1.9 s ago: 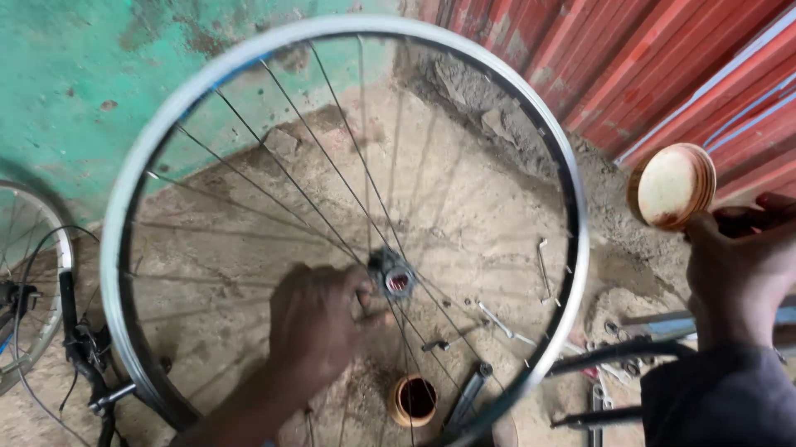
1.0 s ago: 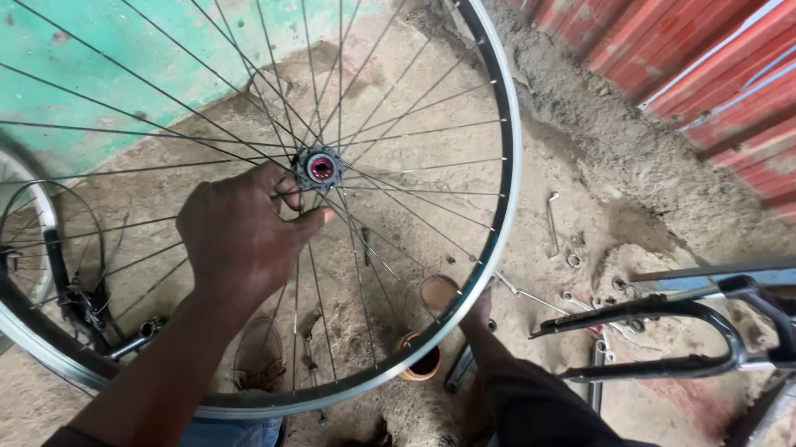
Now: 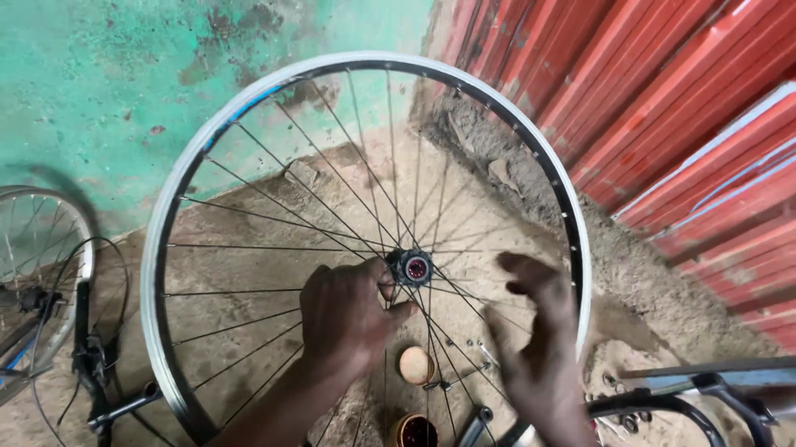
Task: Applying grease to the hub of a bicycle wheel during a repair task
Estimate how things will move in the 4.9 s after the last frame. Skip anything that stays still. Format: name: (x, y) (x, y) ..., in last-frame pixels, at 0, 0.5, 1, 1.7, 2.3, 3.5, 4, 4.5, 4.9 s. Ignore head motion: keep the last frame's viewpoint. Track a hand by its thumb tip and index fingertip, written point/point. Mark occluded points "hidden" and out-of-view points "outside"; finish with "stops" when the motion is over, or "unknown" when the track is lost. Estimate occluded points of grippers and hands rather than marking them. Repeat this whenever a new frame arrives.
silver-rimmed bicycle wheel with black hub: (409, 266) (414, 284) (412, 284) (409, 282) (408, 280) (316, 215) (317, 219) (319, 218) (330, 218)
left hand: (416, 307)/(389, 287) (418, 324)/(394, 305) (414, 323)/(393, 305) (407, 322)/(386, 305) (407, 319)/(388, 301) (332, 240)/(305, 241) (331, 247)/(304, 247) (334, 249)/(305, 248) (344, 249)/(313, 249)
right hand: (500, 302)/(505, 264) (442, 367)/(439, 282) (413, 373)/(426, 286) (406, 369)/(422, 290) (421, 365)/(424, 291) outside outside outside outside

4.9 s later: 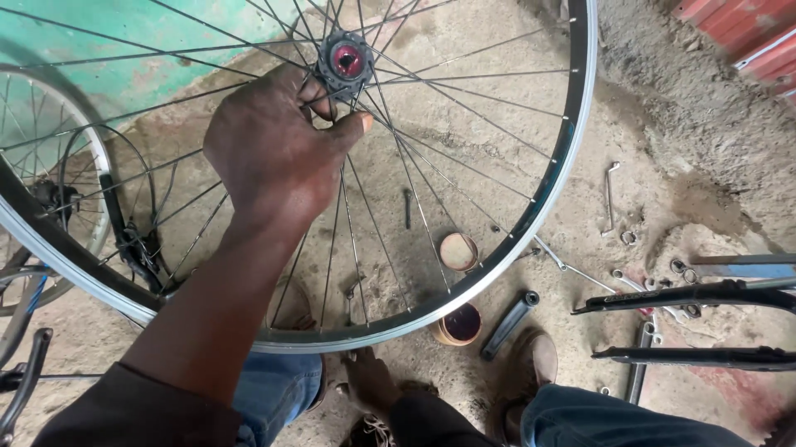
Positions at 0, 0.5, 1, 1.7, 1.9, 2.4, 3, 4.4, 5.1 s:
silver-rimmed bicycle wheel with black hub: (343, 63) (333, 51) (372, 103) (465, 159) (476, 161) (452, 180) (466, 157) (455, 154) (453, 142)
quick-release skewer rod with black lever: (348, 325) (382, 300) outside (573, 290) (507, 288) (509, 244) (512, 194) (526, 183) outside
small skewer end nut: hidden hidden (702, 161) (539, 174) (461, 202) hidden hidden hidden hidden
left hand: (368, 114)/(324, 113) (361, 103)/(304, 99) (389, 147)/(333, 133) (421, 129)/(413, 146) (444, 138)/(441, 170) (487, 159)/(456, 192) (444, 128)/(420, 163) (423, 113)/(393, 142) (404, 68)/(377, 91)
right hand: (340, 394)/(345, 363) (470, 303)/(471, 285) outside (546, 204)/(536, 154) (468, 215)/(495, 196) (485, 201)/(497, 161) (539, 213)/(526, 216) (526, 202)/(554, 205) outside

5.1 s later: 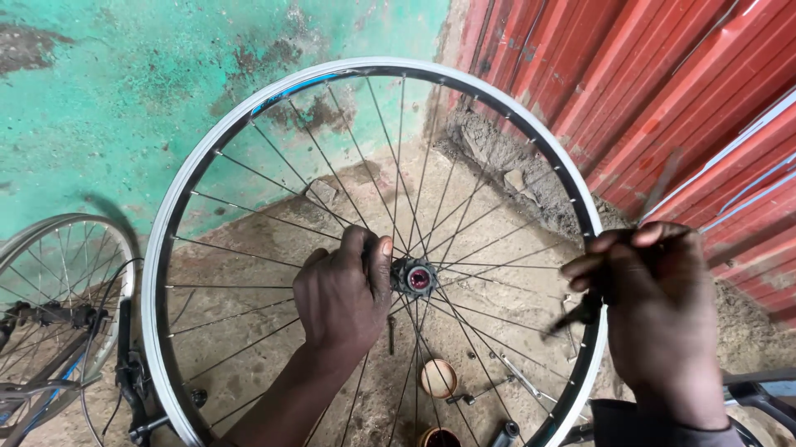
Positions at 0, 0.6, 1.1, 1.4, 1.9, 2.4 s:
silver-rimmed bicycle wheel with black hub: (412, 277) (415, 285) (395, 269) (398, 272) (451, 259) (454, 253)
quick-release skewer rod with black lever: (626, 246) (685, 258) (494, 290) (449, 314) (502, 283) (507, 276)
small skewer end nut: hidden hidden (349, 236) (355, 255) (367, 290) (395, 308)
left hand: (385, 241)/(371, 250) (398, 243)/(377, 242) (365, 231)/(349, 234) (352, 233)/(348, 238) (356, 285)/(379, 285) (419, 300)/(410, 304)
right hand: (615, 254)/(652, 245) (773, 281)/(630, 182) (471, 316)/(466, 307) (378, 344)/(434, 317) (451, 299)/(482, 290) (459, 296)/(486, 284)

